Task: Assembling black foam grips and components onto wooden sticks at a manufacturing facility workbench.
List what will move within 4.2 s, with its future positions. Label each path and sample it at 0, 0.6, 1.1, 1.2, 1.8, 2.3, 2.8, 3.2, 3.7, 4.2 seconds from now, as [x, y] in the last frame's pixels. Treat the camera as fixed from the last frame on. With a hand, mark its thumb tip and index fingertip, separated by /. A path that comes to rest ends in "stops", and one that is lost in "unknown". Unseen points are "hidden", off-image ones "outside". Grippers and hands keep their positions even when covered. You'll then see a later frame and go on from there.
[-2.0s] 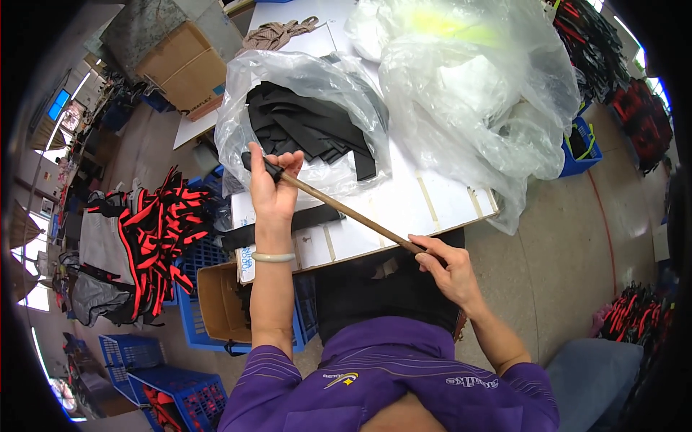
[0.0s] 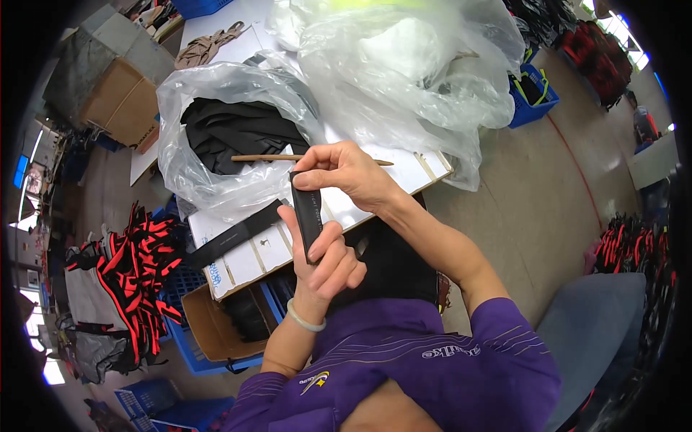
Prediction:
short black sleeve: [308, 214] [334, 221] [359, 122] [326, 106] [287, 241] [221, 201] [246, 198] [244, 203] [314, 225] [306, 213]
long black strap: hidden hidden hidden hidden hidden [242, 138] [284, 201] [295, 208] [333, 186] [338, 207]
left hand: [282, 209]/[312, 256] [340, 205]/[359, 208] [360, 114]/[367, 106] [335, 91]/[346, 91] [296, 230]/[303, 221] [221, 191]/[224, 179] [253, 185]/[260, 171] [250, 190]/[253, 170] [324, 217]/[331, 199] [331, 211]/[335, 205]
right hand: [303, 183]/[292, 173] [324, 192]/[325, 189] [335, 150]/[334, 139] [346, 137]/[348, 132] [243, 149]/[245, 142] [246, 128]/[245, 129] [291, 206]/[302, 202] [356, 242]/[364, 239] [334, 190]/[340, 184] [355, 222]/[355, 212]

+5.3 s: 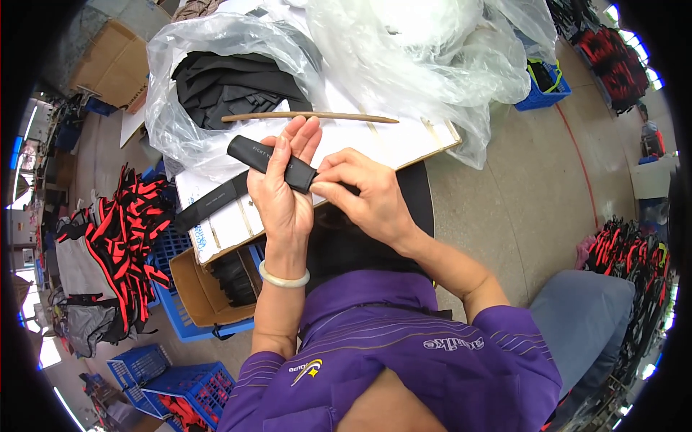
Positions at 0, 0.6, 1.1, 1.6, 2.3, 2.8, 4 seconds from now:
short black sleeve: [271, 163] [268, 149] [263, 147] [319, 182] [333, 226] [332, 261] [327, 239]
long black strap: [337, 187] [320, 195] [303, 178] [320, 170] [349, 202] [376, 259] [363, 241]
left hand: [281, 140]/[281, 138] [279, 135]/[278, 123] [284, 137]/[288, 122] [359, 194]/[363, 182] [369, 238]/[368, 227] [368, 289]/[372, 263] [349, 234]/[332, 230]
right hand: [322, 196]/[325, 180] [322, 210]/[308, 183] [316, 192]/[303, 170] [320, 171]/[298, 151] [333, 213]/[316, 199] [385, 256]/[363, 263] [355, 244]/[342, 233]

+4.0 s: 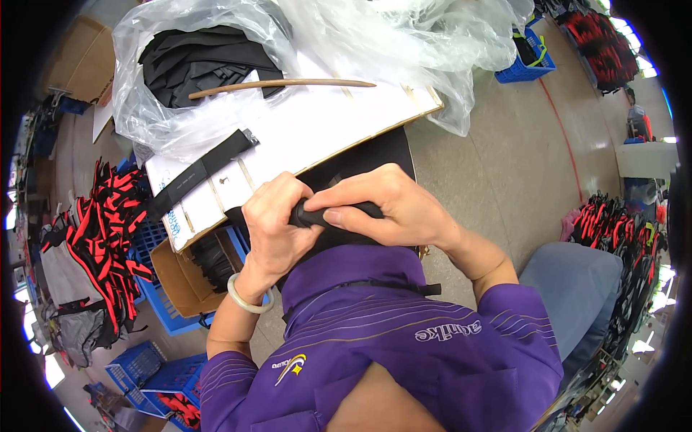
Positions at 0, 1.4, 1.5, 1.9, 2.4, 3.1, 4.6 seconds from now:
short black sleeve: [302, 214] [327, 227] [333, 224] [313, 221] [316, 160] [318, 130] [287, 100]
long black strap: [341, 214] [376, 219] [380, 192] [308, 156] [314, 110] [315, 112] [268, 92]
left hand: [325, 208]/[306, 203] [353, 231]/[353, 211] [365, 238]/[368, 220] [330, 193]/[362, 192] [326, 168]/[345, 171] [289, 117]/[349, 110] [242, 70]/[262, 63]
right hand: [331, 218]/[316, 206] [378, 219]/[367, 206] [374, 203]/[370, 189] [331, 151]/[317, 113] [305, 120]/[309, 119] [297, 70]/[295, 78] [309, 121]/[317, 98]

